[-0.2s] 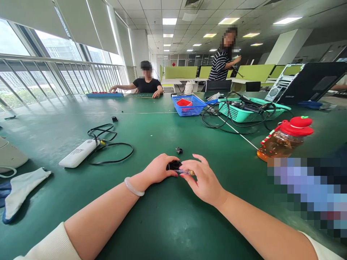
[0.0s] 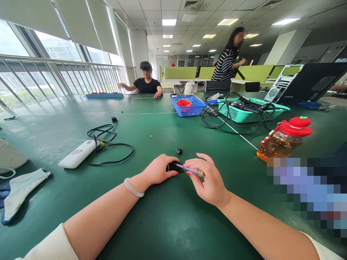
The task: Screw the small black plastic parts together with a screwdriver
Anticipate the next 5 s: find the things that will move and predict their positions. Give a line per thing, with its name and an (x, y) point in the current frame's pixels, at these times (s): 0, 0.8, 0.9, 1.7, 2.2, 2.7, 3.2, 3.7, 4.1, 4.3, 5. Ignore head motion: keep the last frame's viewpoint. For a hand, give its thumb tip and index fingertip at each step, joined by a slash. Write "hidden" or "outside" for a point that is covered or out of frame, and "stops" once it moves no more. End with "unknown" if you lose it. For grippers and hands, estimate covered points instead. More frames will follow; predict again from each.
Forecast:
clear-handled screwdriver: (191, 170) (196, 159) (197, 157) (192, 157) (198, 151) (195, 156) (193, 158) (192, 159) stops
square black plastic housing: (175, 168) (175, 166) (175, 166) (165, 158) (171, 164) (156, 187) (84, 181) (73, 186) (74, 185) (73, 185) (73, 188)
left hand: (178, 173)/(179, 162) (170, 158)/(176, 151) (165, 157)/(171, 151) (168, 160)/(169, 156) (174, 166)/(176, 160) (157, 190)/(161, 184) (85, 183)/(89, 173) (60, 179)/(69, 176) (77, 177)/(76, 179) (79, 178)/(78, 178) (67, 185)/(67, 179)
right hand: (190, 170)/(187, 168) (196, 160)/(196, 160) (197, 159)/(196, 160) (193, 158)/(192, 161) (200, 152)/(200, 153) (196, 159)/(190, 157) (193, 160)/(187, 159) (193, 161)/(187, 160) stops

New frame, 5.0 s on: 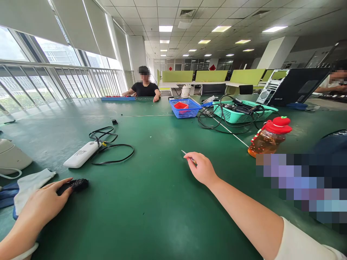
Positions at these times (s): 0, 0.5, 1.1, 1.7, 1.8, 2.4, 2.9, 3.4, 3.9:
clear-handled screwdriver: (189, 157) (189, 158) (191, 156) (186, 154) (186, 156) (188, 160) (176, 176) (173, 180) (176, 178)
square black plastic housing: (78, 186) (80, 185) (82, 184) (105, 181) (128, 181) (172, 163) stops
left hand: (73, 183)/(72, 177) (75, 184)/(79, 165) (80, 184)/(83, 165) (104, 184)/(107, 175) (126, 185)/(129, 174) (174, 165)/(175, 158) stops
right hand: (189, 159)/(184, 159) (190, 158)/(185, 159) (191, 157)/(186, 158) (188, 159)/(182, 155) (188, 160)/(181, 156) (189, 161)/(183, 161) (176, 188)/(171, 189) (173, 193)/(169, 194) (180, 184)/(172, 188)

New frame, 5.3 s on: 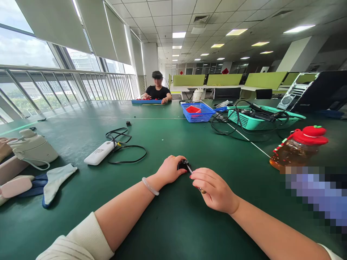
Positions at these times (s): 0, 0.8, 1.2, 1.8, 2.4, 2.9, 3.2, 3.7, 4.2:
clear-handled screwdriver: (195, 178) (206, 164) (208, 162) (207, 164) (203, 170) (198, 175) (205, 167) (212, 160) (211, 159)
left hand: (186, 170)/(187, 161) (186, 170)/(187, 161) (186, 172)/(188, 162) (186, 173)/(188, 162) (187, 174)/(188, 162) (187, 173)/(188, 162) (187, 173)/(188, 162) (180, 161)/(186, 154) (188, 168)/(189, 160)
right hand: (203, 182)/(193, 187) (205, 163)/(205, 163) (210, 159)/(210, 159) (207, 160)/(208, 161) (204, 170)/(201, 169) (198, 175)/(194, 174) (206, 168)/(204, 168) (213, 160)/(213, 159) (211, 157)/(211, 156)

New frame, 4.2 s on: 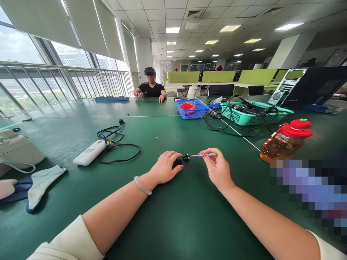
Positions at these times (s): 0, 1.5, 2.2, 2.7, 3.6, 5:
clear-handled screwdriver: (203, 155) (163, 210) (182, 177) (187, 168) (186, 169) (186, 171)
square black plastic housing: (177, 163) (115, 189) (85, 181) (86, 182) (90, 182) (87, 181)
left hand: (181, 165)/(183, 157) (119, 190)/(123, 186) (79, 178)/(86, 169) (81, 176)/(86, 172) (87, 180)/(92, 174) (90, 181)/(91, 170)
right hand: (204, 153)/(203, 153) (180, 227)/(174, 239) (187, 182)/(181, 182) (189, 168)/(188, 167) (189, 169)/(187, 169) (189, 171)/(186, 170)

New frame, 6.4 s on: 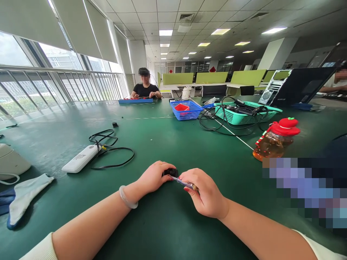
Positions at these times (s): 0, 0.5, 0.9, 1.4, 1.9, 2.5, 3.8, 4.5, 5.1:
clear-handled screwdriver: (184, 183) (181, 186) (176, 189) (172, 196) (173, 194) (182, 181) (179, 183) (179, 179) (191, 167)
left hand: (173, 177)/(176, 169) (173, 176)/(176, 167) (171, 175)/(175, 167) (170, 174)/(175, 167) (169, 173)/(174, 164) (170, 173)/(174, 163) (168, 172)/(173, 162) (168, 172)/(171, 161) (169, 174)/(172, 157)
right hand: (188, 185)/(180, 184) (187, 187)/(179, 190) (182, 194)/(174, 197) (175, 205)/(169, 206) (176, 200)/(173, 205) (180, 183)/(178, 183) (187, 190)/(174, 194) (188, 184)/(176, 191) (189, 165)/(187, 166)

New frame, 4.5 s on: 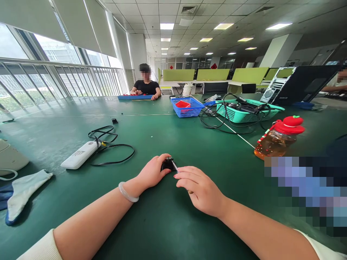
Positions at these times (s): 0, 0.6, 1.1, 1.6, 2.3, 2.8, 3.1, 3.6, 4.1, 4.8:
clear-handled screwdriver: (181, 176) (192, 164) (188, 166) (191, 173) (190, 167) (197, 156) (194, 157) (197, 154) (197, 159) (196, 158)
square black plastic housing: (168, 165) (169, 166) (169, 168) (169, 168) (169, 168) (168, 165) (168, 165) (170, 164) (169, 167) (167, 173)
left hand: (169, 169)/(171, 158) (169, 171)/(173, 155) (170, 173)/(174, 156) (171, 174)/(175, 157) (171, 173)/(175, 158) (164, 159)/(167, 153) (159, 160)/(164, 158) (176, 169)/(175, 155) (172, 173)/(173, 164) (170, 176)/(172, 171)
right hand: (190, 182)/(177, 188) (190, 163)/(188, 163) (188, 164)/(185, 164) (189, 172)/(184, 172) (190, 167)/(188, 169) (196, 158)/(195, 159) (195, 155)/(194, 156) (199, 150)/(200, 151) (199, 155)/(201, 154) (198, 151)/(201, 153)

